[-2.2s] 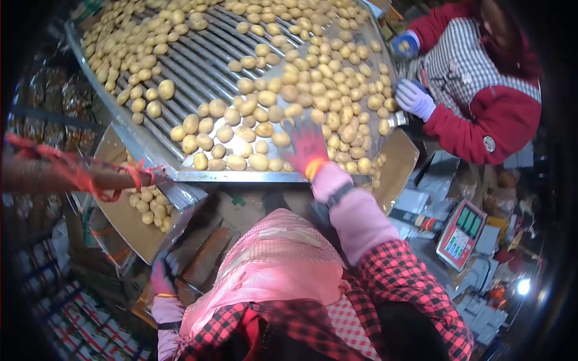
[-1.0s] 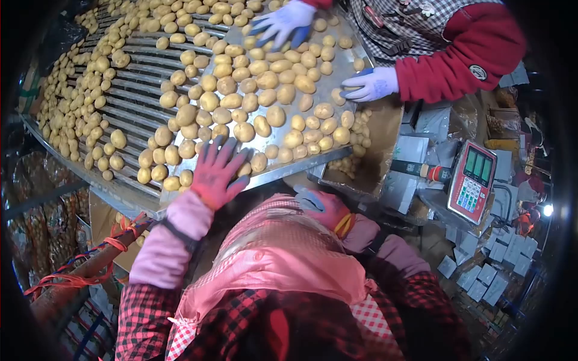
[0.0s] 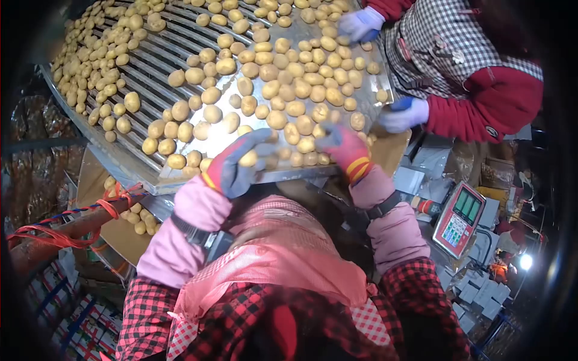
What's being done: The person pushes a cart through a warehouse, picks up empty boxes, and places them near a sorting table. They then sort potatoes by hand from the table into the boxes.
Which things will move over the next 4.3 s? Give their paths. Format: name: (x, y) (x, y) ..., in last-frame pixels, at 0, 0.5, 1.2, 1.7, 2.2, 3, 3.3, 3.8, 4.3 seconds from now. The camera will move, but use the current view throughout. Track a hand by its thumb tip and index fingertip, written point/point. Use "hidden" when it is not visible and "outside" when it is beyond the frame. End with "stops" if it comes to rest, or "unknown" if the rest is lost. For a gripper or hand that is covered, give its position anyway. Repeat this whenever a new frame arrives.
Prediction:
round yellow potato: (247, 159) (217, 197) (205, 181) (192, 165) (168, 202) (161, 278) (168, 303) (186, 320) hidden
small brownish potato: hidden hidden (207, 163) (184, 150) (156, 186) (146, 266) (132, 277) (114, 291) hidden
small blemished potato: hidden hidden hidden (253, 87) (215, 142) (163, 244) (161, 290) (120, 289) hidden
small brown potato: hidden hidden hidden hidden (222, 103) (148, 236) (129, 257) (108, 283) hidden
left hand: (251, 145)/(267, 137) (220, 180)/(231, 164) (198, 161)/(218, 153) (153, 149)/(189, 133) (127, 192)/(157, 167) (128, 276)/(141, 250) (156, 298)/(152, 277) (178, 323)/(173, 315) (183, 314)/(178, 307)
right hand: (314, 149)/(315, 127) (288, 163)/(279, 142) (303, 147)/(302, 123) (269, 75)/(250, 77) (224, 112)/(227, 95) (139, 228)/(141, 236) (166, 296)/(151, 285) (100, 277)/(106, 289) (167, 295)/(170, 294)

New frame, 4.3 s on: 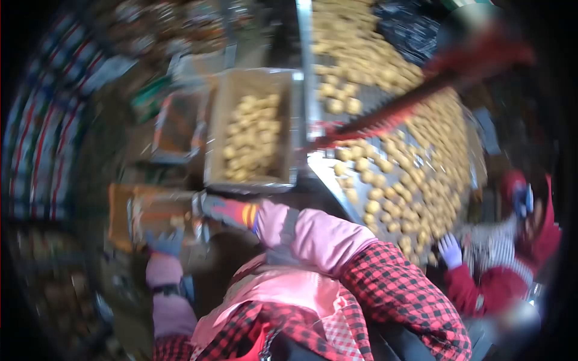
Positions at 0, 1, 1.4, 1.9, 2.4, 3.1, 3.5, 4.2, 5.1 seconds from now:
large oval potato: hidden hidden hidden hidden hidden hidden hidden (400, 132) (370, 156)
left hand: (172, 238)/(172, 228) (374, 182)/(383, 164) (358, 159)/(362, 140) (360, 157)/(363, 140) (356, 160)/(360, 143) (358, 155)/(360, 139) (348, 158)/(351, 141) (357, 155)/(358, 141) (372, 143)/(374, 149)
right hand: (211, 216)/(208, 217) (420, 171)/(431, 166) (393, 190)/(405, 173) (417, 116)/(436, 107) (399, 157)/(408, 145) (422, 117)/(430, 107) (398, 61)/(404, 56) (397, 137)/(400, 125) (394, 117)/(389, 102)

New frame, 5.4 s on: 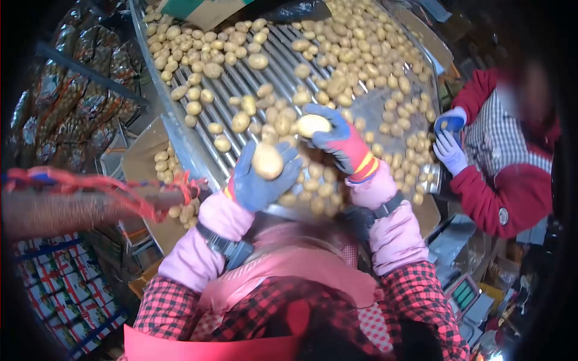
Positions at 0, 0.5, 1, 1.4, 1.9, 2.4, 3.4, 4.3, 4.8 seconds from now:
large oval potato: (267, 161) (258, 209) (174, 265) (151, 288) hidden hidden hidden hidden hidden
left hand: (248, 143)/(286, 143) (230, 198)/(268, 189) (153, 260)/(170, 247) (137, 288)/(144, 276) (147, 267)/(156, 260) (317, 165)/(332, 146) (312, 189)/(325, 196) (278, 144)/(267, 127) (249, 157)/(235, 136)
right hand: (315, 134)/(307, 113) (322, 193)/(327, 168) (281, 230)/(277, 213) (281, 231)/(272, 214) (307, 248)/(308, 229) (350, 185)/(367, 167) (319, 197)/(316, 188) (381, 163)/(393, 150) (337, 106)/(338, 88)

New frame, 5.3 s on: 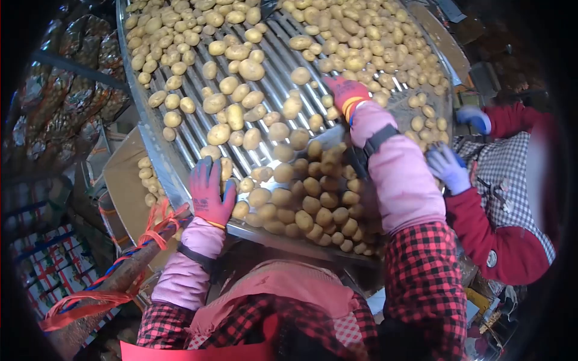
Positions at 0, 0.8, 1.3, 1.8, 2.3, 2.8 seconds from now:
small yellow potato: hidden hidden (235, 198) (235, 229) (178, 292) hidden
oblong yellow potato: hidden hidden (320, 97) (297, 123) (194, 286) hidden
small round potato: hidden hidden hidden (313, 138) (207, 294) hidden
left hand: (232, 185)/(217, 162) (279, 168)/(290, 155) (254, 199)/(257, 174) (241, 225)/(250, 208) (174, 291)/(177, 278) (165, 301)/(158, 296)
right hand: (335, 93)/(328, 79) (286, 155)/(283, 143) (319, 98)/(313, 88) (291, 141)/(294, 122) (199, 276)/(187, 276) (159, 279)/(162, 279)

